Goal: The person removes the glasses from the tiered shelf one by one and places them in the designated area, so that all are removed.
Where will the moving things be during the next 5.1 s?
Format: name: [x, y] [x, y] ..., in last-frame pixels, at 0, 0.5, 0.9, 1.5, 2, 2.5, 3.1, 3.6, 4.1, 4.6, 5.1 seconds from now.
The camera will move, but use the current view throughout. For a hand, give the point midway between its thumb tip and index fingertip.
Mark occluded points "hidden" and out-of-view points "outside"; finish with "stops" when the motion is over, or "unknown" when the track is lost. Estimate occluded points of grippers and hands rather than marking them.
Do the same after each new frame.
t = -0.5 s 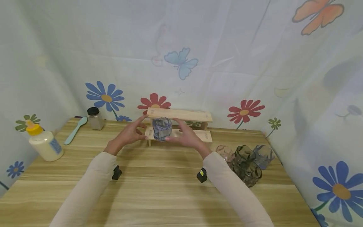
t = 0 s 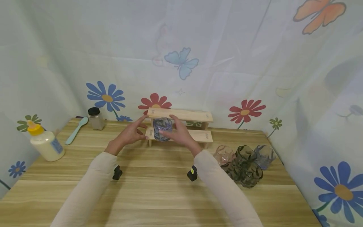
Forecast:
blue translucent glass: [163, 129] [163, 129] [162, 129] [162, 129] [163, 130] [166, 131] [176, 132] [186, 133] [198, 135] [209, 139] [223, 143]
right hand: [162, 122] [158, 124] [157, 124] [157, 125] [157, 127] [161, 128] [170, 128] [179, 129] [191, 131] [201, 136] [216, 139]

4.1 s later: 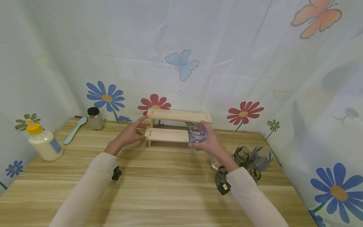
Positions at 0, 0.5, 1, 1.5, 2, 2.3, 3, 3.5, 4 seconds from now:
blue translucent glass: [197, 136] [208, 140] [222, 144] [238, 148] [252, 153] [260, 156] [276, 166] [274, 173] [271, 174]
right hand: [190, 132] [201, 137] [215, 139] [229, 144] [244, 148] [252, 151] [269, 159] [266, 168] [263, 169]

